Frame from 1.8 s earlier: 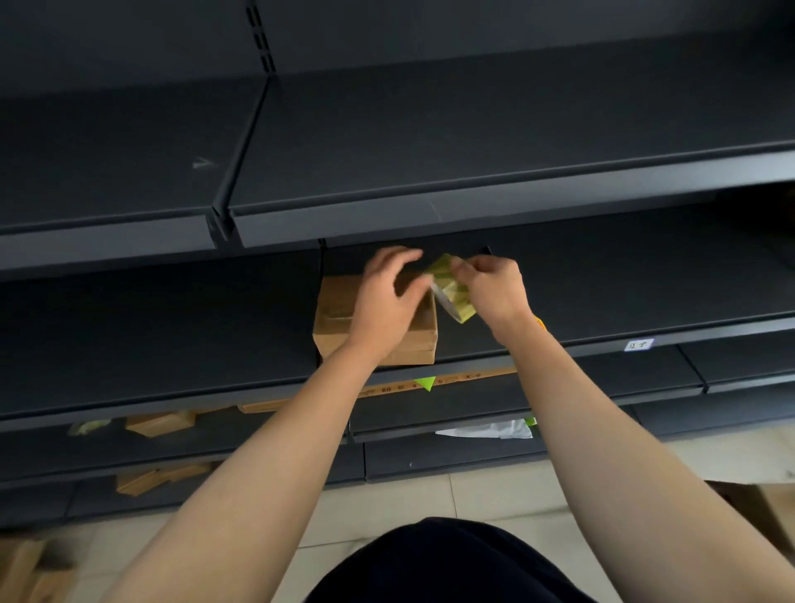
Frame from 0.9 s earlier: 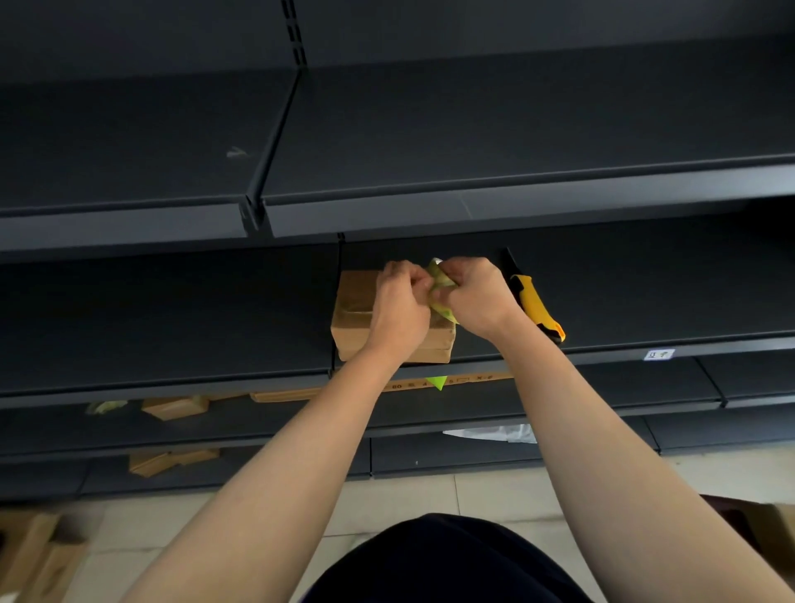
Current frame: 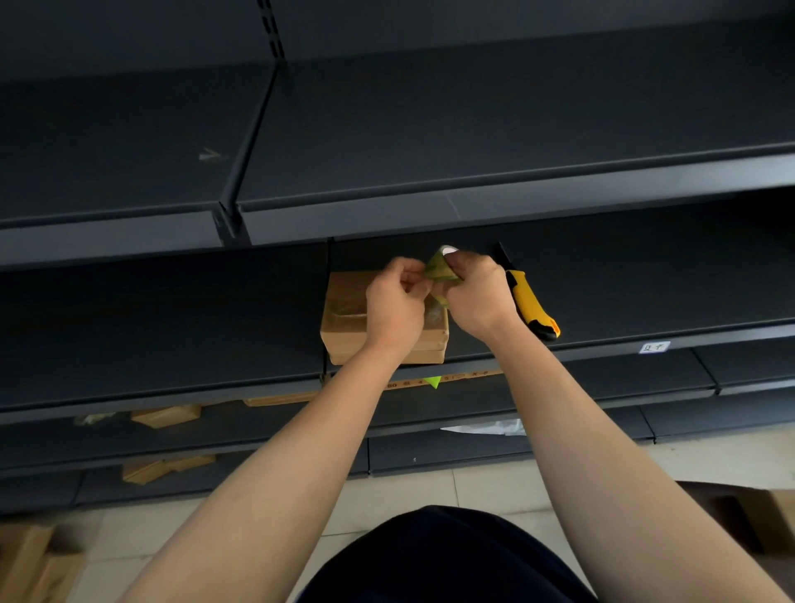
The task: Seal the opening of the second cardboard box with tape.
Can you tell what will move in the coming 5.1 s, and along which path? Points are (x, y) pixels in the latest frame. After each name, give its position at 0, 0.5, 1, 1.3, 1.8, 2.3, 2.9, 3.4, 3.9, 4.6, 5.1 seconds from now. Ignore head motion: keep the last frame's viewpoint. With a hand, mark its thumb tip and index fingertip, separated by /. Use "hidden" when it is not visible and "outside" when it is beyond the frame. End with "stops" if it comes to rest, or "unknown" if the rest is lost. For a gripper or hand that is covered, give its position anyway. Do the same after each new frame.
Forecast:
yellow-green roll of packing tape: (443, 275) (446, 279) (446, 286) (452, 291) (487, 306) (507, 310) (493, 320) (479, 323) (477, 326) (466, 359) (456, 369)
left hand: (424, 278)/(426, 268) (433, 291)/(437, 281) (426, 285)/(435, 288) (408, 276)/(417, 281) (340, 291)/(345, 291) (296, 307)/(303, 310) (308, 330)/(313, 327) (312, 335)/(320, 321) (340, 297)/(330, 309) (342, 294)/(323, 290) (448, 340)/(440, 345)
right hand: (442, 279)/(437, 273) (445, 283)/(448, 279) (434, 286)/(443, 280) (416, 288)/(454, 297) (440, 288)/(483, 292) (458, 295)/(495, 300) (452, 305)/(480, 311) (444, 312)/(464, 318) (442, 315)/(461, 323) (433, 333)/(459, 335) (438, 332)/(444, 351)

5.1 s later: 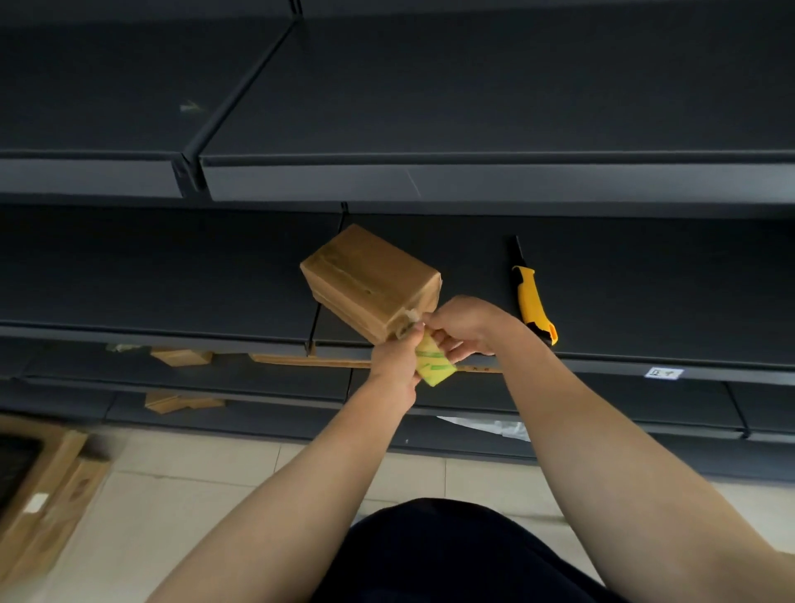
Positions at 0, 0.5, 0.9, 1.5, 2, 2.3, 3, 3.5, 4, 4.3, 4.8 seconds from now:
small brown cardboard box: (370, 283) (375, 272) (377, 269) stops
yellow-green roll of packing tape: (432, 358) (394, 355) (387, 349) (383, 349) (367, 347) (362, 345) (357, 349) (330, 361) (350, 361) (376, 357) (444, 353)
yellow and black utility knife: (530, 295) (524, 285) (480, 284) (460, 310) (454, 319) (480, 325) (512, 296) stops
left hand: (427, 328)/(422, 332) (393, 323)/(370, 328) (377, 315)/(365, 320) (376, 312)/(370, 324) (371, 313)/(365, 322) (364, 313)/(360, 319) (365, 315)/(357, 322) (348, 327)/(337, 332) (347, 325)/(346, 327) (374, 332)/(370, 332) (427, 347)/(419, 344)
right hand: (421, 318)/(424, 338) (517, 315)/(536, 287) (479, 305)/(478, 296) (438, 317)/(445, 307) (440, 326)/(444, 313) (470, 332)/(471, 312) (367, 301)/(363, 273) (397, 298)/(376, 271) (340, 340)/(361, 364) (373, 346)/(388, 375) (436, 347)/(442, 369)

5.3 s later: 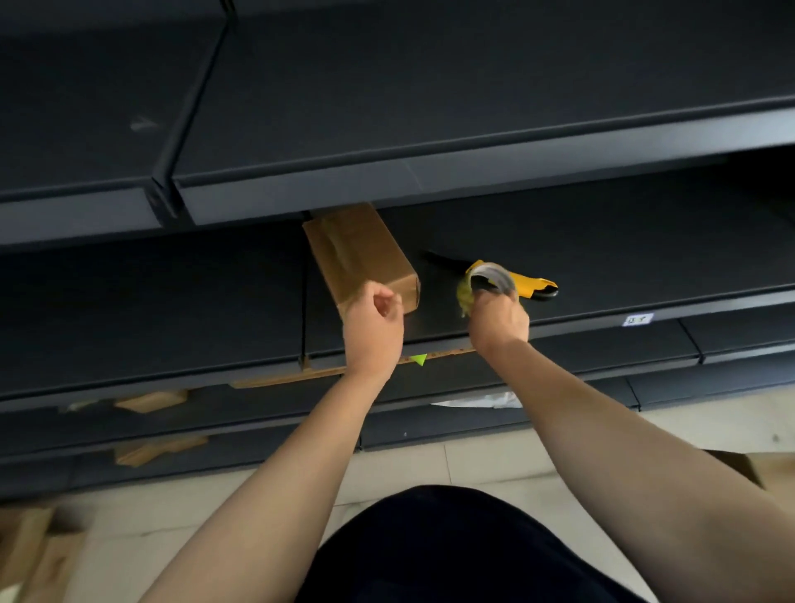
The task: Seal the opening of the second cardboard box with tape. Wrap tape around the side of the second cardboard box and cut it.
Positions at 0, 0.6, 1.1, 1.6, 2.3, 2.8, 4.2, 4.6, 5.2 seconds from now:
small brown cardboard box: (361, 262) (361, 275) (367, 289) (368, 289) (368, 289) (368, 289) (369, 290) (356, 296) (354, 297)
yellow-green roll of packing tape: (486, 291) (491, 273) (430, 256) (409, 264) (473, 273) (496, 286) (465, 307) (455, 322) (447, 333)
left hand: (396, 296)/(392, 297) (391, 312)/(375, 290) (378, 269)/(379, 263) (394, 267)/(392, 277) (273, 275)/(276, 284) (281, 290)/(279, 298) (310, 266)/(317, 312) (406, 282)/(362, 292) (409, 304)/(354, 278)
right hand: (488, 314)/(481, 301) (479, 295)/(483, 284) (434, 257)/(426, 252) (406, 265)/(401, 254) (432, 258)/(474, 264) (455, 277)/(480, 277) (426, 296)/(451, 301) (414, 306)/(442, 309) (404, 308)/(445, 321)

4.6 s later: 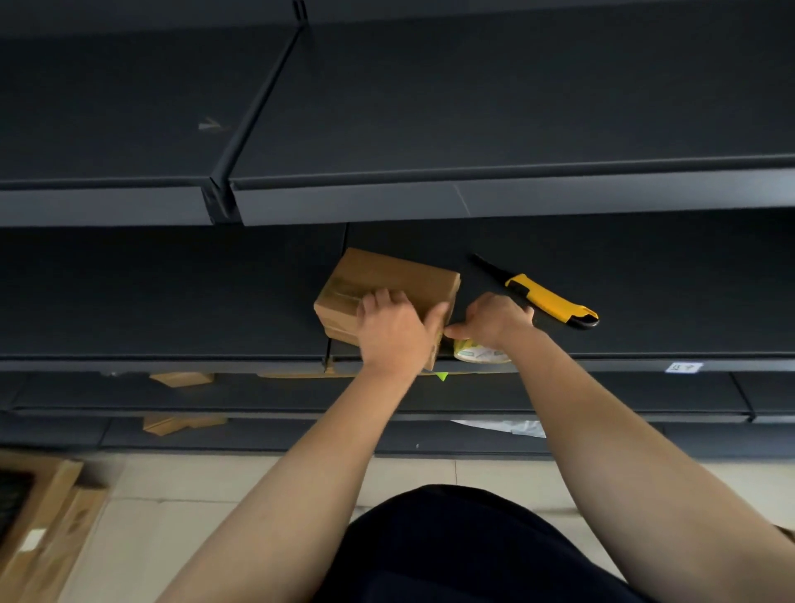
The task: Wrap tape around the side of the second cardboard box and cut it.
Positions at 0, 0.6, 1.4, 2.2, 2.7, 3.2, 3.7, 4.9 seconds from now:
small brown cardboard box: (386, 306) (385, 307) (393, 283) (391, 293) (383, 293) (373, 299) (366, 306) (364, 304)
yellow-green roll of packing tape: (483, 344) (474, 356) (459, 332) (435, 337) (409, 302) (464, 385) (442, 370) (437, 387)
left hand: (438, 299)/(393, 303) (438, 321)/(387, 288) (381, 242)/(365, 286) (419, 278)/(359, 239) (370, 243)/(346, 243) (343, 251)/(320, 263) (331, 271)/(304, 272) (413, 325)/(355, 276)
right hand: (443, 323)/(471, 330) (433, 324)/(473, 343) (423, 283)/(454, 337) (403, 299)/(429, 348) (381, 257)/(404, 307) (427, 345)/(466, 391) (405, 334)/(446, 373) (418, 350)/(432, 388)

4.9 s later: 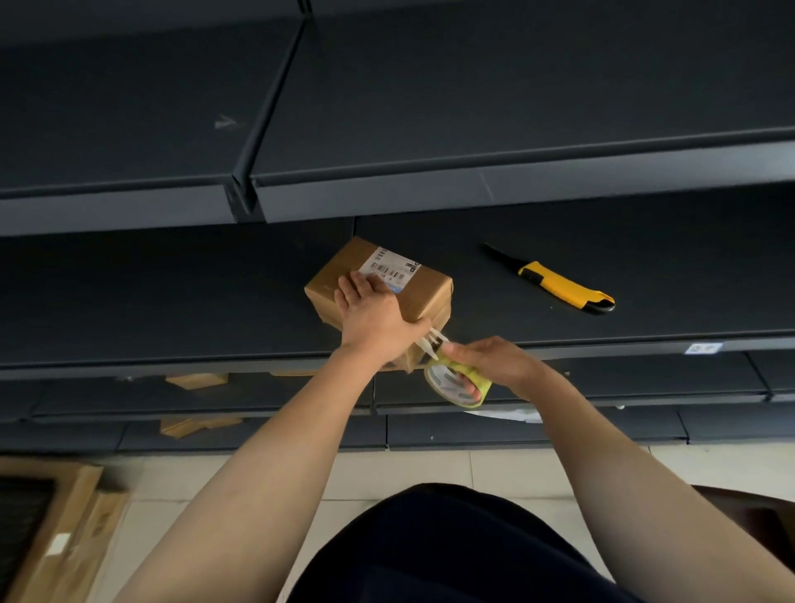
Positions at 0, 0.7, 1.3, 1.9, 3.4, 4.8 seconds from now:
small brown cardboard box: (380, 298) (399, 290) (388, 289) (387, 279) (380, 268) (382, 262)
yellow-green roll of packing tape: (457, 378) (447, 305) (443, 352) (409, 350) (379, 337) (370, 337)
yellow and black utility knife: (551, 281) (551, 281) (551, 281) (551, 281) (551, 281) (470, 312)
left hand: (431, 317)/(369, 270) (403, 246)/(395, 271) (368, 235)/(353, 256) (395, 290)/(342, 234) (380, 299)/(368, 297) (374, 289)/(363, 298)
right hand: (438, 341)/(452, 380) (415, 246)/(429, 294) (415, 313)/(436, 351) (385, 304)/(394, 341) (399, 257)/(399, 241) (441, 317)/(446, 314)

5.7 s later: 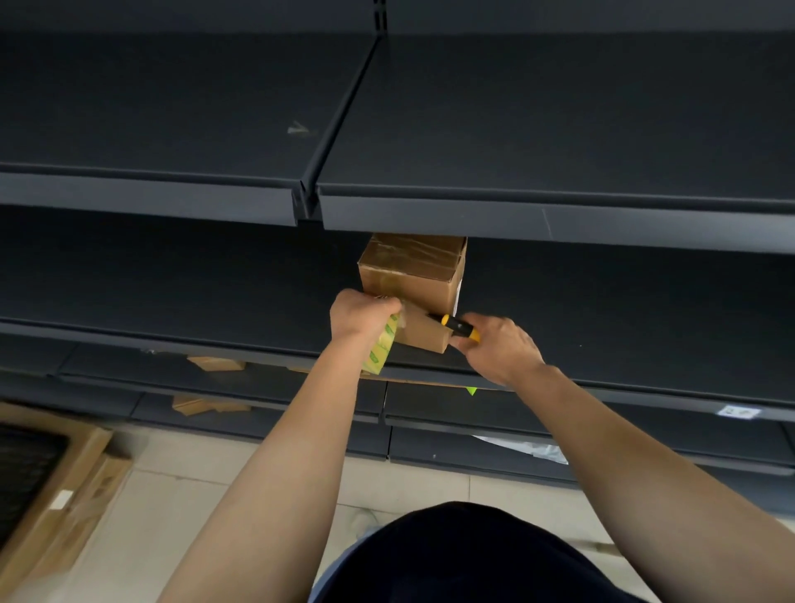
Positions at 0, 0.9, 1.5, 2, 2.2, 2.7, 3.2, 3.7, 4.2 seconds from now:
yellow-green roll of packing tape: (380, 343) (379, 359) (390, 352) (482, 352) (502, 353) (503, 345) (549, 330) stops
yellow and black utility knife: (477, 334) (551, 338) (578, 340) stops
left hand: (398, 305)/(386, 311) (375, 330)/(374, 330) (384, 322)/(382, 333) (461, 346)/(457, 344) (477, 346)/(465, 337) (474, 352)/(480, 347) (434, 284)/(435, 278) (417, 278)/(399, 244) (399, 288)/(341, 275)
right hand: (453, 334)/(453, 333) (541, 347)/(551, 328) (373, 363)/(379, 366) (466, 370)/(465, 373) (485, 372)/(485, 373) (492, 371)/(492, 372) (522, 347)/(535, 322) (432, 287)/(472, 295) (394, 297)/(483, 270)

